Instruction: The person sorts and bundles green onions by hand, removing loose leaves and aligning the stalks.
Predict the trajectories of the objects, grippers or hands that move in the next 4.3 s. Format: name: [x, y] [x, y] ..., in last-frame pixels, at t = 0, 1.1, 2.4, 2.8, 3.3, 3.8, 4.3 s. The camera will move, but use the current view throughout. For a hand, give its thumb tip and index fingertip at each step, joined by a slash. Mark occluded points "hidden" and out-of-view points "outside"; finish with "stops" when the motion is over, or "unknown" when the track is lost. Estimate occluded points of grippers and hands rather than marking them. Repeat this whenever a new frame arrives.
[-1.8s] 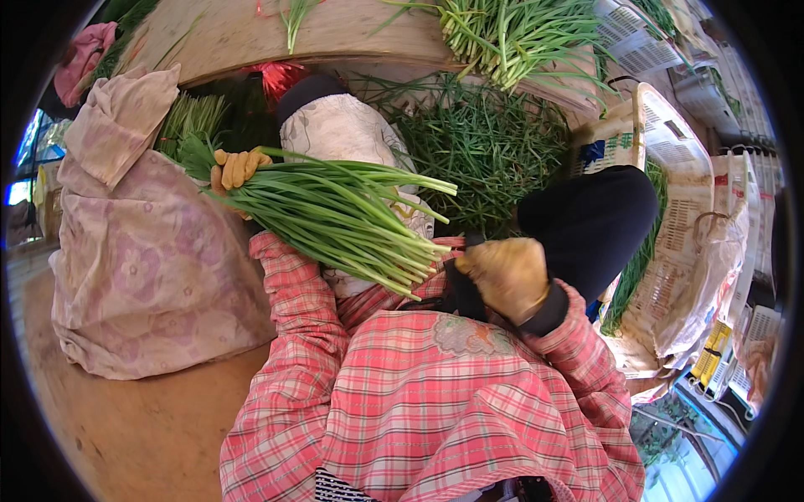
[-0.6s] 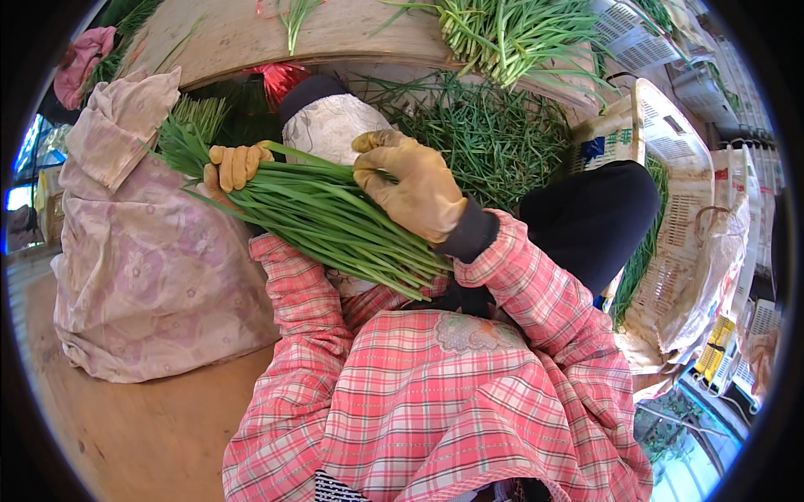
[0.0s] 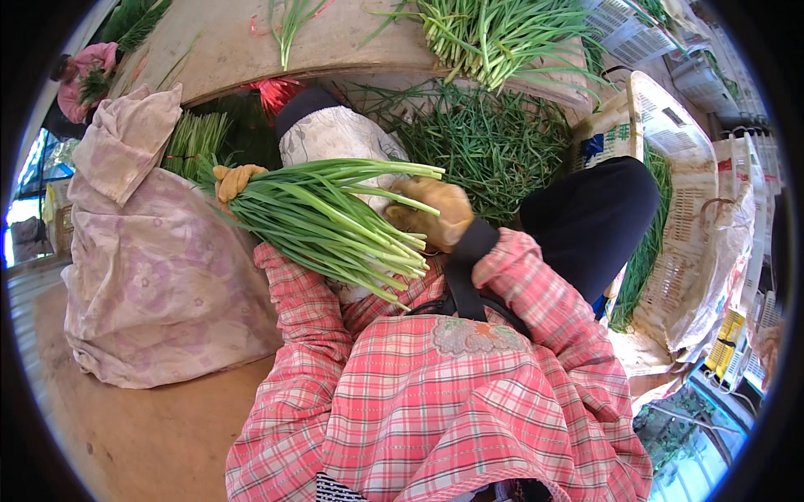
bunch of green onions: [320, 213] [405, 130] [467, 124] [467, 131] [458, 109] [342, 131] [337, 165]
left hand: [218, 179]/[223, 198] outside [452, 192]/[459, 177] [443, 196]/[462, 181] [442, 230]/[455, 192] [330, 272]/[341, 228] [309, 290]/[314, 259]
right hand: [406, 211]/[408, 187] [355, 217]/[360, 84] [549, 113]/[503, 97] [490, 188]/[497, 156] [458, 193]/[465, 151] [553, 148]/[516, 143] [534, 213]/[528, 185]

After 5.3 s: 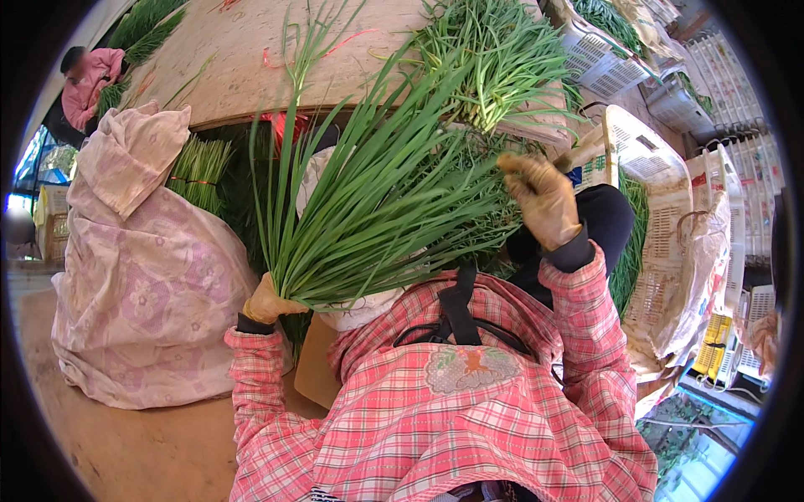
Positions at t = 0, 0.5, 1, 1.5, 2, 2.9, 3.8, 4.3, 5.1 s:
bunch of green onions: [352, 213] [352, 219] [349, 219] [357, 221] [356, 222] [354, 218] [349, 217] [346, 249] [343, 249]
left hand: [307, 307]/[311, 275] [308, 306]/[311, 272] [304, 309]/[307, 262] [303, 304]/[307, 275] [299, 309]/[304, 269] [295, 310]/[299, 263] [290, 314]/[294, 270] [277, 331]/[279, 304] [268, 326]/[272, 306]
right hand: [510, 179]/[506, 163] [452, 177]/[449, 164] [423, 122]/[421, 106] [503, 135]/[504, 114] [535, 143]/[524, 137] [514, 192]/[515, 181] [481, 143]/[476, 126] [461, 195]/[458, 192] [419, 175]/[418, 176]

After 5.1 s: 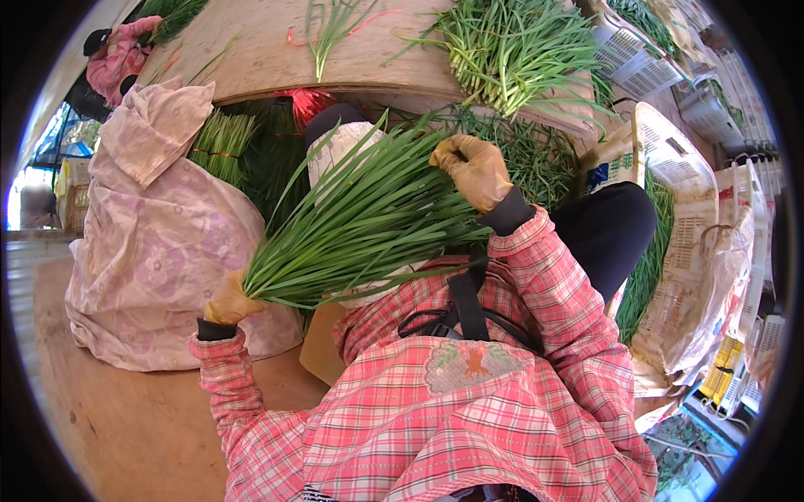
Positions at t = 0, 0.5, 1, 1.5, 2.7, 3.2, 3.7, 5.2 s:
bunch of green onions: [358, 226] [369, 232] [357, 256] [327, 200] [359, 222] [271, 70] outside [334, 20]
left hand: [276, 297]/[282, 277] [264, 291]/[272, 255] [245, 300]/[274, 258] [211, 266]/[216, 234] [223, 268]/[241, 258] [157, 144]/[141, 112] [284, 34]/[272, 22] [291, 93]/[291, 87]
right hand: [437, 155]/[436, 156] [493, 142]/[490, 137] [409, 237]/[416, 225] [523, 216]/[523, 208] [500, 176]/[497, 147] [515, 192]/[506, 198] [512, 203]/[501, 207] [501, 226]/[493, 232]

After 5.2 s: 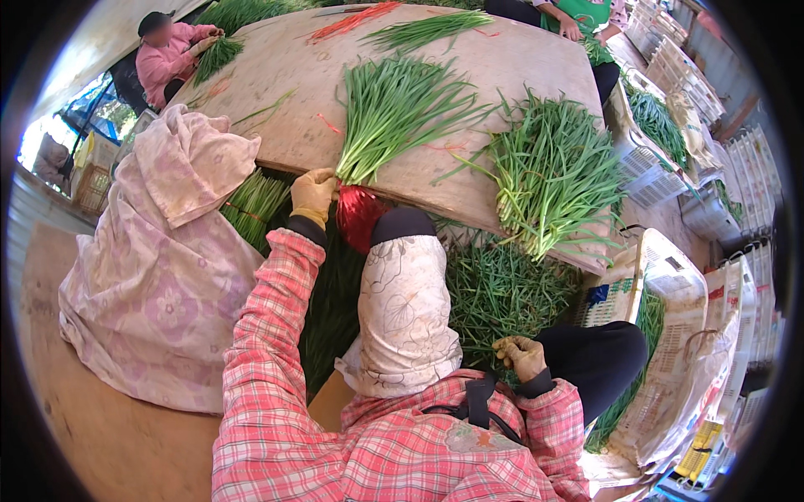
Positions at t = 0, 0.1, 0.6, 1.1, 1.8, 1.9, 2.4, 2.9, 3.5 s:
bunch of green onions: hidden hidden hidden [585, 191] [589, 208] [588, 208] [583, 203] [581, 211] [586, 218]
pile of green onions: [548, 173] [548, 173] [548, 173] [544, 170] [526, 194] [523, 193] [526, 183] [545, 188] [535, 193]
left hand: [336, 177]/[337, 170] [337, 172]/[338, 166] [413, 165]/[417, 163] [540, 224]/[541, 212] [515, 231]/[520, 232] [511, 231]/[516, 232] [514, 234]/[517, 239] [521, 257]/[525, 251] [498, 236]/[500, 233]
right hand: [506, 342]/[498, 347] [505, 340]/[496, 344] [565, 273]/[553, 273] [553, 210]/[547, 223] [566, 254]/[561, 251] [565, 253]/[560, 251] [542, 258]/[545, 244] [531, 243]/[539, 233] [538, 256]/[542, 245]

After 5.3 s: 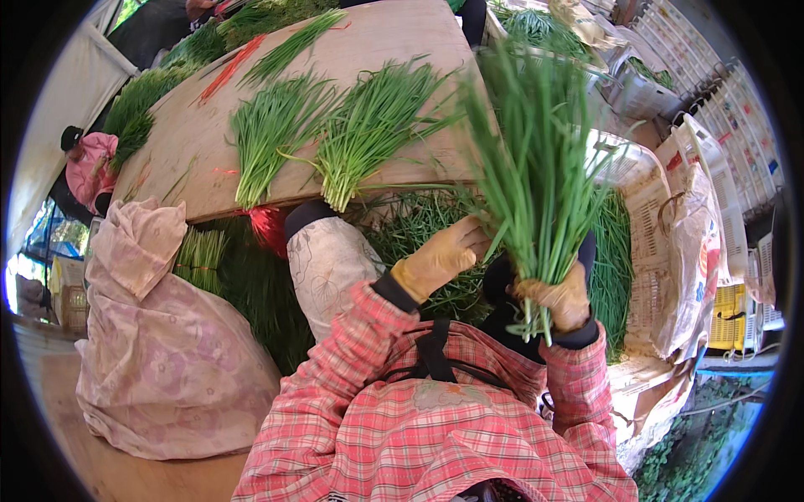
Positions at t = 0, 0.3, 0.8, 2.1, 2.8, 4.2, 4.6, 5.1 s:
bunch of green onions: [543, 195] [455, 247] [434, 270] [413, 256] [424, 205] [413, 86] [271, 229] [252, 286]
left hand: [469, 256]/[487, 219] [399, 205]/[461, 195] [419, 220]/[463, 214] [396, 214]/[410, 189] [317, 141]/[353, 134] outside [171, 167]/[181, 169] [147, 235]/[153, 239]
right hand: [522, 285]/[526, 259] [493, 297]/[470, 298] [471, 326]/[451, 323] [471, 379]/[465, 309] [428, 268]/[423, 222] [405, 131]/[417, 65] [417, 270]/[413, 229] [483, 278]/[485, 256]

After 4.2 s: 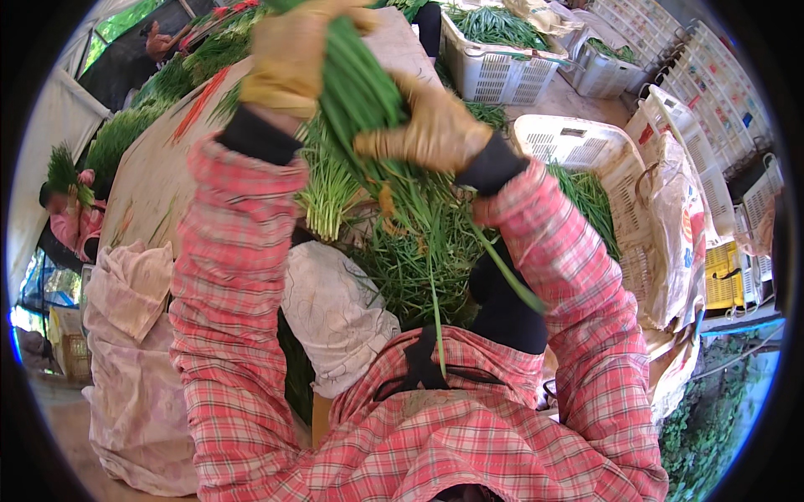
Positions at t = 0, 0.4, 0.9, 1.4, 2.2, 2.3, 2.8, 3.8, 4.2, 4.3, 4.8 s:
bunch of green onions: [364, 107] [252, 261] [242, 316] [259, 319] [303, 313] [300, 316] [302, 324] [309, 312] [311, 310] [307, 312] [304, 317]
left hand: [344, 13]/[355, 4] [151, 212]/[160, 213] [138, 279]/[143, 282] [150, 293]/[155, 296] [196, 290]/[200, 289] [202, 293]/[207, 295] [208, 304]/[214, 314] [221, 306]/[223, 298] [219, 301]/[223, 298] [218, 301]/[221, 298] [217, 303]/[223, 306]
right hand: [362, 152]/[369, 85] [397, 282]/[388, 243] [463, 280]/[462, 259] [399, 289]/[399, 290] [435, 280]/[439, 276] [444, 283]/[450, 274] [405, 310]/[403, 317] [503, 242]/[507, 238] [512, 261]/[516, 257] [513, 266]/[517, 261] [513, 282]/[516, 276]

